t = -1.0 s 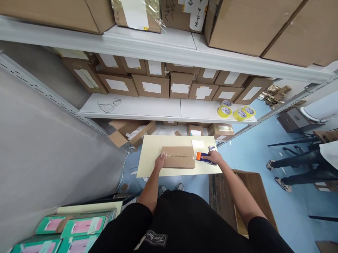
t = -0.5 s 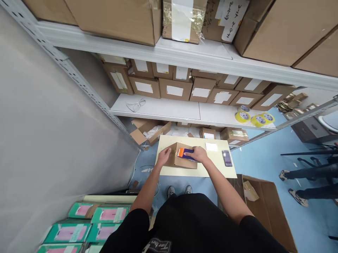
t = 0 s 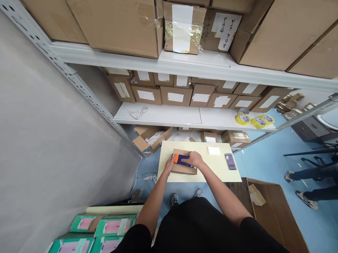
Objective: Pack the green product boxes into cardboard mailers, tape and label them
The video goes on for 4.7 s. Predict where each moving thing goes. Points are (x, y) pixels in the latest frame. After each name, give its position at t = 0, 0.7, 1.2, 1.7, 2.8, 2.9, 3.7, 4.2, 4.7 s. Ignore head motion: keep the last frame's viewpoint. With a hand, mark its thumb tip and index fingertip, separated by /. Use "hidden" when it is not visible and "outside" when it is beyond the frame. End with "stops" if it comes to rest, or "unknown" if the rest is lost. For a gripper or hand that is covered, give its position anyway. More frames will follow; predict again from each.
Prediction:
small brown cardboard mailer box: (184, 163) (206, 162) (189, 159) hidden (194, 159) (194, 160) (179, 157) (188, 160) (194, 159)
orange and blue tape dispenser: (182, 160) (232, 168) (203, 159) (182, 158) (222, 159) (225, 160) (184, 151) (187, 154) (229, 161)
left hand: (173, 154)/(176, 153) (195, 154)/(195, 153) (176, 151)/(177, 154) unknown
right hand: (182, 160)/(188, 160) (234, 167)/(239, 170) (206, 159)/(210, 163) (182, 157)/(186, 157) (223, 159)/(229, 159) (226, 160)/(231, 160) (185, 151)/(191, 150) (185, 152)/(192, 151) (227, 159)/(234, 161)

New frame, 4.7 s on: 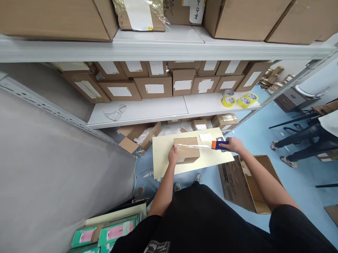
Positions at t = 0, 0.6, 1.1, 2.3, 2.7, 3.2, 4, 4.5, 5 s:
small brown cardboard mailer box: (186, 150) (185, 148) (185, 149) (187, 146) (189, 142) stops
orange and blue tape dispenser: (220, 145) (205, 148) (213, 154) stops
white shipping label: hidden hidden hidden hidden hidden (205, 136) (218, 134) (230, 132) (218, 134)
folded strip of white labels: (205, 137) (205, 137) (205, 137) (205, 137) (205, 137) (204, 137) (211, 132) stops
left hand: (175, 146)/(176, 146) (174, 145)/(174, 145) (175, 145)/(174, 147) (185, 160)/(179, 149) (192, 159)/(190, 144) (192, 158)/(190, 144) (209, 133)/(208, 129) (216, 128)/(213, 129) (213, 130)/(211, 132)
right hand: (218, 144)/(224, 144) (207, 151)/(208, 150) (203, 149)/(202, 148) (199, 158)/(199, 150) (207, 139)/(208, 135) (206, 137)/(210, 136) (220, 133)/(223, 137) (233, 132)/(231, 134) (222, 133)/(222, 134)

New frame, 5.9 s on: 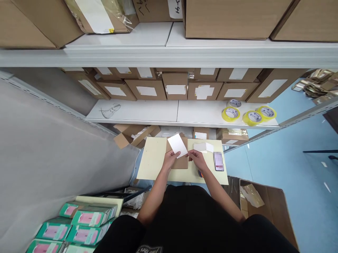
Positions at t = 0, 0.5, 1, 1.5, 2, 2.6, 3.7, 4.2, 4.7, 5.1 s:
white shipping label: (177, 145) (180, 147) (183, 154) (186, 154) (185, 156) (186, 161) (184, 165) (184, 165) (184, 163) (176, 158)
left hand: (181, 152)/(181, 150) (182, 153)/(175, 146) (186, 153)/(188, 153) (186, 155)/(189, 154) (187, 155)/(189, 154) (187, 159)/(188, 158) (184, 162)/(187, 163) (185, 162)/(186, 161) (183, 160)/(187, 163) (176, 157)/(178, 158)
right hand: (188, 153)/(187, 155) (188, 154)/(187, 157) (187, 154)/(185, 155) (187, 153)/(186, 156) (187, 155)/(187, 158) (187, 159)/(186, 161) (186, 164)/(185, 167) (186, 164)/(185, 166) (184, 162)/(188, 163) (179, 158)/(184, 161)

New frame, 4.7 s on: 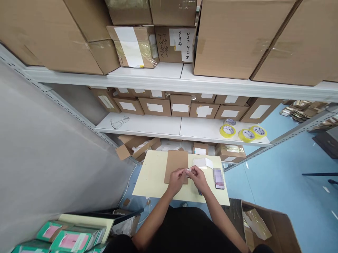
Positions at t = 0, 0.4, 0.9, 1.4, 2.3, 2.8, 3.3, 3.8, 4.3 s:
small brown cardboard mailer box: (176, 167) (176, 167) (176, 167) (176, 167) (176, 167) (176, 167) (177, 167) (170, 165) (168, 165)
white shipping label: (186, 173) (179, 168) (147, 153) (108, 169) (171, 161) (177, 165) (179, 166) (164, 165) (151, 164)
white label backing paper: hidden hidden (171, 157) (130, 146) hidden hidden hidden hidden hidden
left hand: (187, 169)/(189, 173) (179, 167)/(180, 169) (145, 154)/(148, 156) (106, 171)/(111, 174) (164, 166)/(163, 167) (173, 169)/(171, 170) (179, 174)/(179, 167) unknown
right hand: (187, 171)/(190, 173) (182, 167)/(186, 171) (174, 161)/(177, 160) (132, 145)/(136, 146) (172, 166)/(173, 168) (180, 169)/(181, 168) (187, 172)/(189, 170) (178, 175)/(177, 170) (166, 177)/(168, 170)

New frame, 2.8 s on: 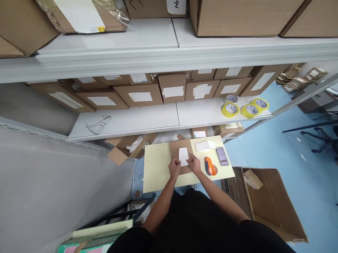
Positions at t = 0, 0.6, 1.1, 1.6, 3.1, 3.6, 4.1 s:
small brown cardboard mailer box: (181, 155) (182, 156) (174, 156) (171, 156) hidden (255, 205) (255, 205)
white shipping label: (183, 157) (185, 157) (170, 161) (156, 163) hidden hidden hidden
left hand: (180, 161)/(178, 163) (187, 164)/(185, 157) unknown
right hand: (187, 160)/(188, 159) (194, 160)/(195, 157) (187, 166)/(185, 162) (175, 171)/(175, 164) outside outside (249, 173)/(250, 164)

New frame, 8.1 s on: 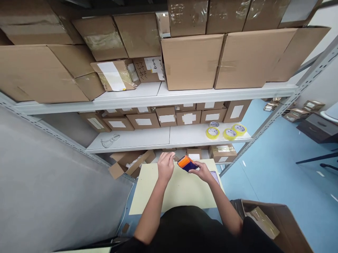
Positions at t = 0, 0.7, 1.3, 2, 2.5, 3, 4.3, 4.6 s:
orange and blue tape dispenser: (186, 164) (190, 137) stops
bunch of green product boxes: hidden hidden outside outside outside outside (158, 186) (167, 182)
left hand: (173, 155)/(177, 155) (166, 166)/(163, 156) (134, 207)/(131, 198) outside outside outside (156, 198)/(153, 187) (167, 188)/(160, 178)
right hand: (188, 171)/(189, 166) (194, 139)/(193, 134) (152, 170)/(150, 164) outside outside outside (162, 196)/(162, 185) (169, 186)/(172, 179)

